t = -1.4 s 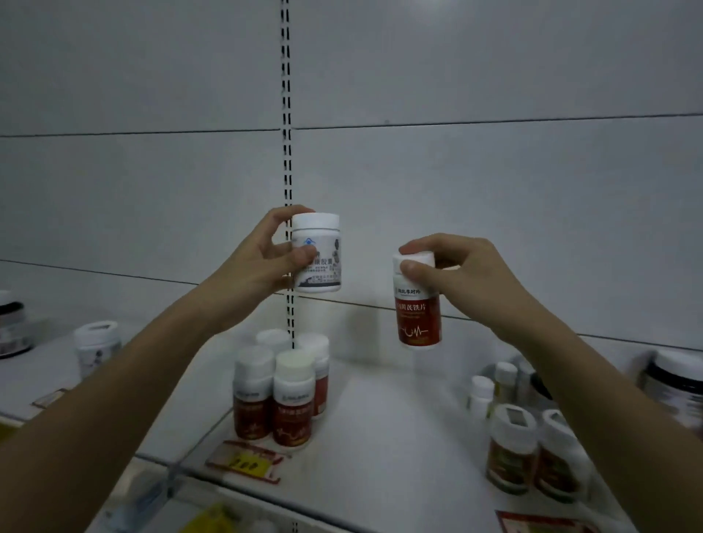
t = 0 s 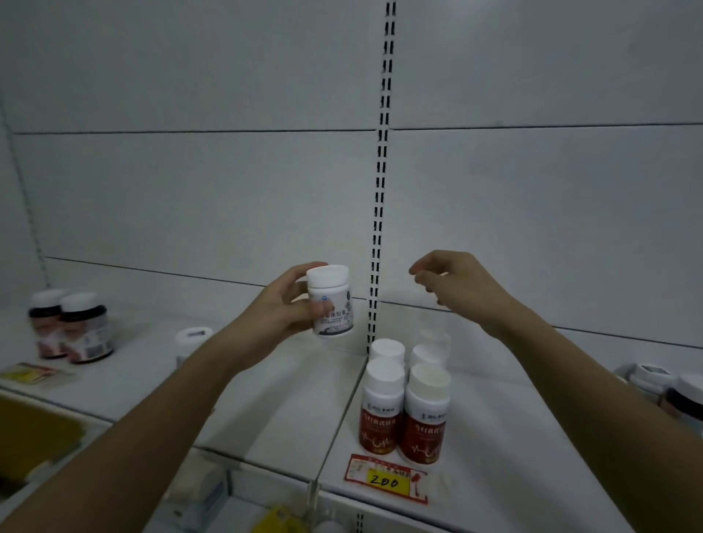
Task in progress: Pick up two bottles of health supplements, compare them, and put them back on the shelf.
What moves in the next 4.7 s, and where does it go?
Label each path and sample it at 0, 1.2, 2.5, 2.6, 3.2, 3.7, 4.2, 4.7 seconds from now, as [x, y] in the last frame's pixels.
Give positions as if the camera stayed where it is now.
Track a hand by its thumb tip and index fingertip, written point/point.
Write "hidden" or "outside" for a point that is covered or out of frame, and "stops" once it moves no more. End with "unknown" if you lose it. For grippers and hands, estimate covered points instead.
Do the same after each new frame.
white bottle with blue logo: [331, 300] [162, 349] [197, 358] stops
small white bottle with yellow label: [598, 411] [598, 411] [598, 411] [598, 411] [598, 411] [598, 411] [604, 403] outside
dark bottle with pink label: [696, 414] [696, 414] [696, 414] [696, 414] [696, 414] [696, 414] [699, 405] outside
left hand: [329, 307]/[330, 270] [153, 360]/[171, 324] [200, 259]/[218, 255] [237, 269]/[253, 267] [672, 456]/[638, 433] [604, 415]/[584, 382] [610, 417]/[597, 407] outside
right hand: [421, 272]/[408, 272] [267, 380]/[294, 368] [262, 321]/[275, 333] [276, 304]/[289, 322] outside outside [699, 396]/[693, 381] outside

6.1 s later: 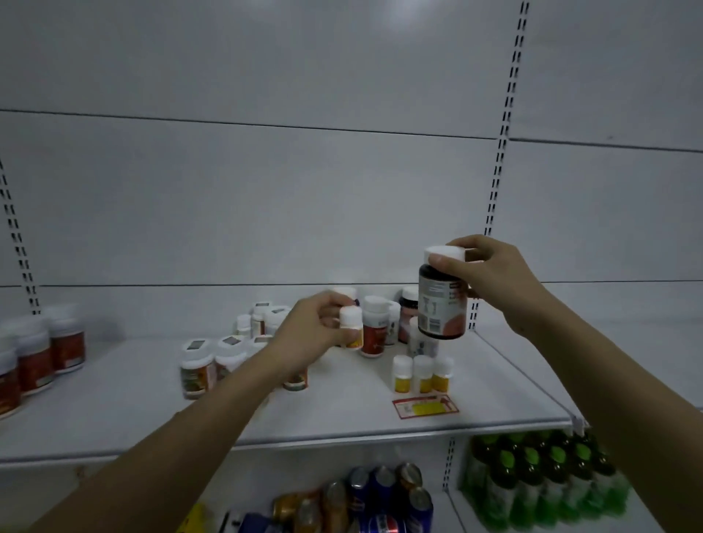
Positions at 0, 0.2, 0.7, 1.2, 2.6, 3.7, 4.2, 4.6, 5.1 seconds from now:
small white bottle with yellow label: [351, 327] [377, 360] [387, 373] stops
dark bottle with pink label: [443, 292] [478, 301] [474, 315] [349, 309] outside outside outside outside outside
left hand: [355, 339]/[354, 310] [383, 374]/[382, 342] [400, 380]/[389, 342] [360, 326]/[326, 290] outside outside outside outside outside
right hand: [433, 254]/[444, 248] [470, 265]/[474, 259] [465, 279]/[467, 273] [332, 263]/[344, 259] outside outside outside outside outside

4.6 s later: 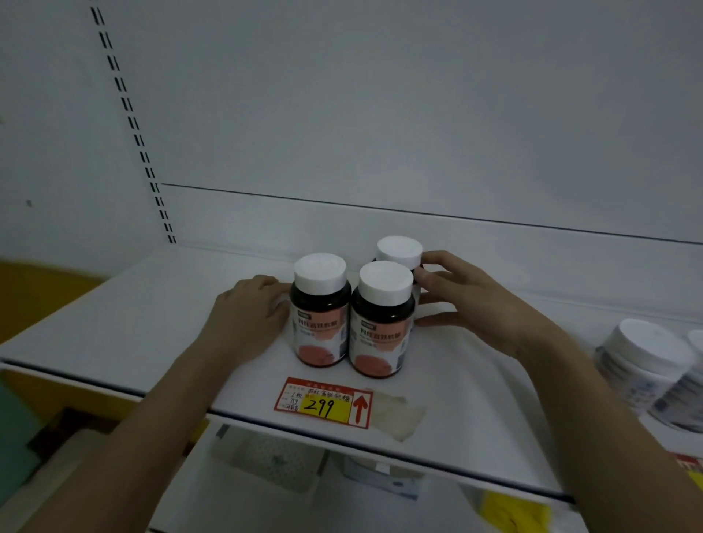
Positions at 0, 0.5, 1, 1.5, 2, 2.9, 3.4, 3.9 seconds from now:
left hand: [282, 299]/[289, 283] [290, 291]/[291, 277] outside unknown
right hand: [416, 271]/[405, 264] [450, 288]/[441, 298] outside unknown

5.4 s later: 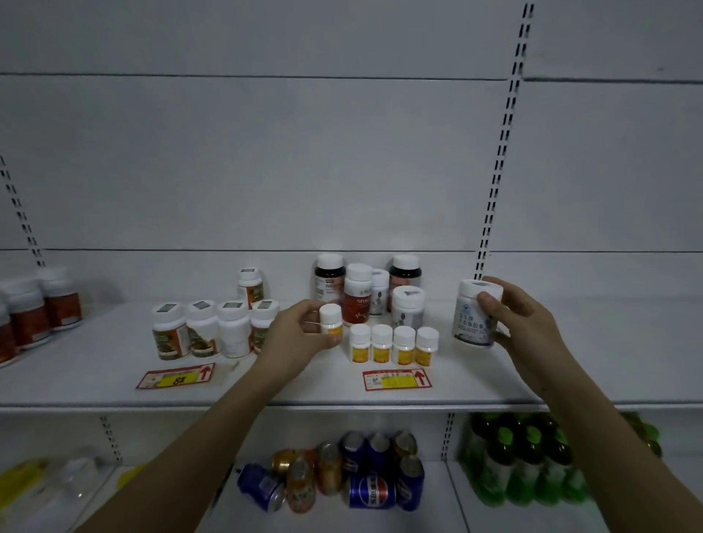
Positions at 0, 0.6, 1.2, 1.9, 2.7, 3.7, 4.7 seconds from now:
small white bottle with yellow label: [331, 324] [339, 343] stops
white bottle with blue logo: [477, 313] [477, 339] [477, 297] outside outside outside outside
left hand: [341, 339]/[332, 307] [346, 359]/[340, 319] [352, 324]/[341, 283] outside outside outside outside
right hand: [484, 297]/[481, 281] [480, 326]/[481, 302] [488, 284]/[486, 264] [15, 223]/[36, 210] outside outside outside

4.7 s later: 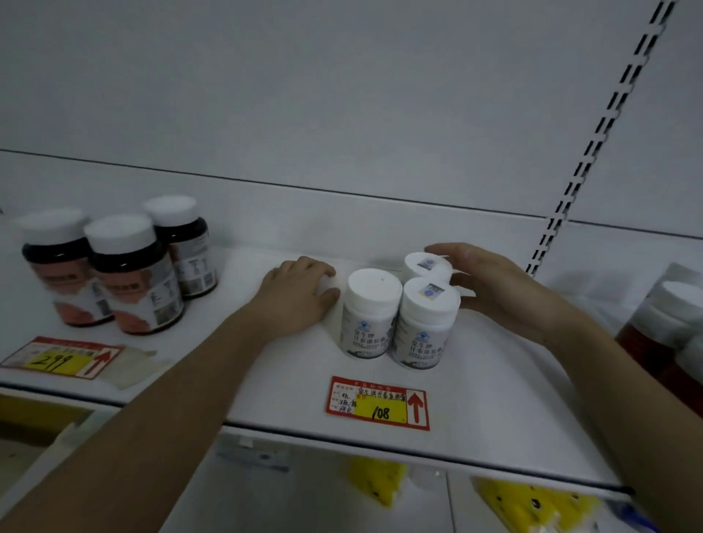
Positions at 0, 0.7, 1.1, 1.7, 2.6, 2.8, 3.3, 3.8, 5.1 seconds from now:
white bottle with blue logo: [426, 275] [425, 285] [424, 291] stops
left hand: [334, 287]/[333, 270] outside/[673, 239] outside outside outside outside outside outside outside
right hand: [454, 249]/[425, 254] outside unknown

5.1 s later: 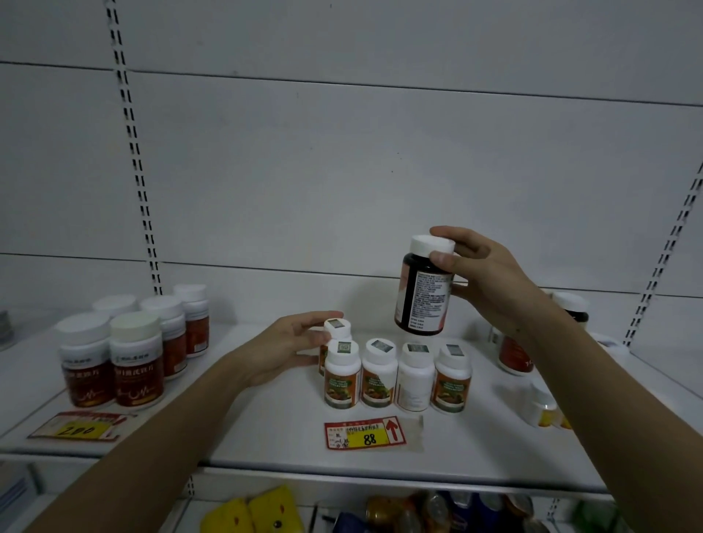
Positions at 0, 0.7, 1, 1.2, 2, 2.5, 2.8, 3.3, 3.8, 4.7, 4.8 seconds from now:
dark bottle with pink label: [425, 285] [366, 297] [276, 324] [137, 385] hidden outside outside outside outside outside outside
left hand: [331, 336]/[343, 315] [291, 288]/[304, 277] [166, 293]/[184, 285] [99, 360]/[115, 327] outside outside outside outside outside outside outside
right hand: [432, 259]/[429, 235] [382, 256]/[383, 231] [268, 259]/[289, 246] [107, 295]/[182, 274] outside outside outside outside outside outside outside

